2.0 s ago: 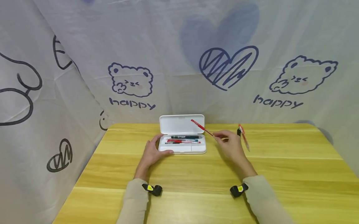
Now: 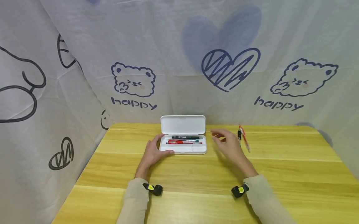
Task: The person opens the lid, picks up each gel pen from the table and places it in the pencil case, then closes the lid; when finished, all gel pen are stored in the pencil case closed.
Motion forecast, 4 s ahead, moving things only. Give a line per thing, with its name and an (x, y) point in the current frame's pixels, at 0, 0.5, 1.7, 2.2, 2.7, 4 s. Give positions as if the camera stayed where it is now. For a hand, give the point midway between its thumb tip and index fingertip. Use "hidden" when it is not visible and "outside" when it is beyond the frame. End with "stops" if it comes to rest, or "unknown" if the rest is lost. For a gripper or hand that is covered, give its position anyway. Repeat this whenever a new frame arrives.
orange-pink gel pen: (245, 139) hidden (244, 137) (236, 134) (221, 135) (185, 137)
right hand: (209, 133) (231, 132) (245, 143) (239, 140) (227, 140) (195, 137)

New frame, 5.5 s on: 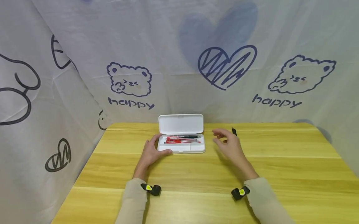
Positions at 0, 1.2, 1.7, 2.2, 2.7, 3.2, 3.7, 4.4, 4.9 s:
black gel pen: (235, 134) (236, 140) (231, 141) (226, 136) (214, 137) (199, 132) (186, 133) (181, 139) (181, 140)
right hand: (211, 133) (232, 141) (233, 143) (229, 139) (218, 139) (205, 133) (193, 133) (186, 137) (186, 137)

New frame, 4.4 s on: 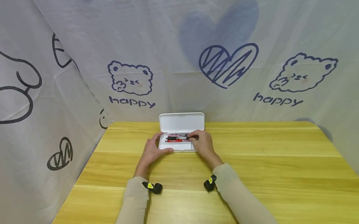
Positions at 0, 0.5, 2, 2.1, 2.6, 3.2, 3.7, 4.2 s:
right hand: (187, 136) (187, 136) (202, 132) (203, 131) (201, 132) (200, 136) stops

